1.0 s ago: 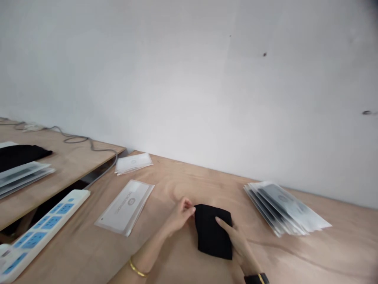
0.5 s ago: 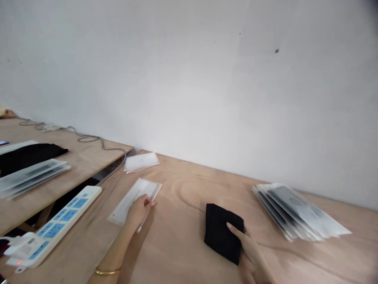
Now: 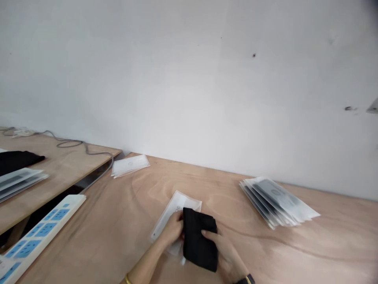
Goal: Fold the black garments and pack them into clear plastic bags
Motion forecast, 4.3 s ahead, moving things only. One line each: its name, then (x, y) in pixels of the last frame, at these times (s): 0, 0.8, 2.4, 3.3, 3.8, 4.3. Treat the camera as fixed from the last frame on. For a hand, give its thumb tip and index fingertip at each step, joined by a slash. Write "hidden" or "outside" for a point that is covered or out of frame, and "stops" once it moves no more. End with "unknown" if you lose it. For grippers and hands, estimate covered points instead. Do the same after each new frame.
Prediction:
black garment: (200, 239) (208, 233) (193, 224) (195, 210) (258, 187) (278, 191)
clear plastic bag with logo: (143, 213) (180, 220) (194, 226) (195, 209) (258, 188) (282, 193)
right hand: (202, 230)/(196, 220) (207, 217)/(204, 214) unknown

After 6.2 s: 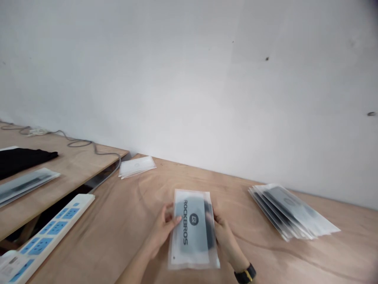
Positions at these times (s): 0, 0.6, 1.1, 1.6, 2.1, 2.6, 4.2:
black garment: (196, 226) (201, 212) (218, 223) (211, 181) (207, 191) stops
clear plastic bag with logo: (193, 229) (127, 220) (136, 216) (136, 216) (132, 208) (130, 205) hidden
black garment: (292, 206) (292, 206) (292, 206) (292, 206) (293, 205) (219, 262) (210, 247)
clear plastic bag with logo: (297, 209) (297, 209) (297, 209) (297, 209) (296, 208) (217, 259) (127, 204)
left hand: (177, 213)/(174, 205) (168, 199)/(173, 192) (189, 180)/(187, 181) (177, 190)/(182, 189) (152, 204)/(149, 192) (207, 229)/(208, 236) (129, 197)/(130, 189)
right hand: (206, 213)/(199, 211) (210, 206)/(213, 208) (241, 205)/(245, 207) (249, 208)/(242, 203) (302, 229)/(295, 221) (210, 221)/(211, 230) (216, 223)/(217, 228)

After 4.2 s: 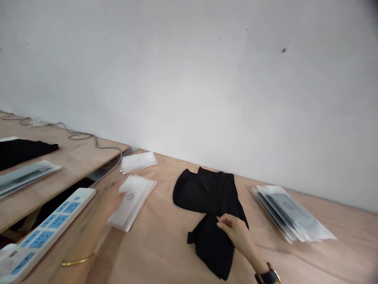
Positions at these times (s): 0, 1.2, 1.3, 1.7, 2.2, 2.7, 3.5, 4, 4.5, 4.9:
black garment: (213, 245) (226, 248) (229, 209) (216, 188) (214, 195) stops
black garment: (291, 210) (291, 210) (291, 210) (291, 210) (293, 216) (246, 272) (202, 248) (216, 230) (216, 255) (206, 264)
clear plastic bag with logo: (296, 212) (296, 212) (296, 212) (296, 212) (297, 219) (246, 268) (202, 247) (187, 231) (126, 201) (126, 201)
left hand: (131, 191)/(132, 184) (182, 197)/(179, 195) (184, 164)/(181, 165) (180, 194)/(183, 194) (175, 207)/(180, 199) (209, 232)/(211, 232) (191, 203)/(191, 211) (170, 214)/(170, 216) (119, 192)/(116, 191) (196, 241)/(201, 215)
right hand: (219, 222)/(220, 226) (263, 225)/(265, 228) (268, 185)/(268, 185) (253, 211)/(248, 207) (293, 234)/(281, 224) (222, 236)/(219, 238) (214, 232)/(211, 234) (220, 213)/(218, 214) (217, 233)/(216, 238) (209, 237)/(203, 236)

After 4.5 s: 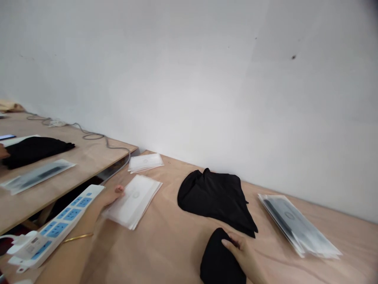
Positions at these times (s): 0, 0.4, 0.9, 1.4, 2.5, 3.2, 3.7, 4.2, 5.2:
black garment: (221, 259) (212, 264) (233, 259) (234, 178) (225, 197) (225, 197) (225, 197) (225, 197) hidden
black garment: (294, 221) (294, 221) (294, 221) hidden (229, 275) (208, 259) (210, 227) (218, 256) (229, 202)
clear plastic bag with logo: (298, 224) (298, 224) (298, 224) (298, 224) (228, 272) (210, 259) (204, 227) (135, 198) (133, 199)
left hand: (126, 191)/(124, 189) (201, 243)/(206, 217) (182, 211)/(182, 212) (186, 177)/(189, 177) (212, 228)/(213, 238) (201, 216)/(194, 223) (191, 215)/(187, 201) (123, 186)/(121, 187) (188, 164)/(186, 163)
right hand: (222, 238)/(220, 243) (214, 240)/(208, 239) (271, 254)/(272, 256) unknown

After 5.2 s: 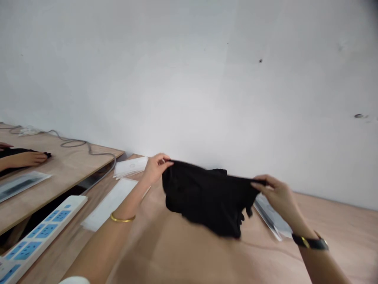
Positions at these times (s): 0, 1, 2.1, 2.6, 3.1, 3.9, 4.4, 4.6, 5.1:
black garment: (273, 215) hidden (189, 253) (203, 236) (202, 256) (207, 212) (204, 195) (204, 192) (205, 184)
clear plastic bag with logo: (274, 217) hidden (191, 252) (177, 231) (121, 206) (114, 205) stops
left hand: (172, 166)/(170, 165) (179, 224)/(183, 221) (180, 206)/(177, 221) (161, 216)/(163, 219) (122, 193)/(119, 190) (174, 174)/(172, 175) (175, 206)/(177, 196) (180, 213)/(185, 194) (184, 199)/(187, 184)

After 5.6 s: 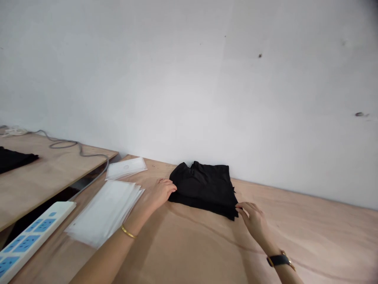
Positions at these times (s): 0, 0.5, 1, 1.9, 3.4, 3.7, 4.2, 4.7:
black garment: (203, 187) (198, 245) (192, 260) (192, 261) (202, 240) (199, 243) (203, 244) (206, 243)
left hand: (174, 189)/(178, 192) (183, 255)/(187, 228) (186, 247)/(189, 223) (175, 216)/(184, 222) (185, 214)/(189, 212) (177, 263)/(185, 254) (147, 231)/(156, 215) (158, 223)/(158, 214)
right hand: (238, 208)/(236, 209) (210, 254)/(207, 232) (211, 244)/(206, 227) (237, 227)/(225, 229) (241, 221)/(237, 221) (259, 272)/(240, 262) (237, 237)/(238, 232) (239, 232)/(242, 236)

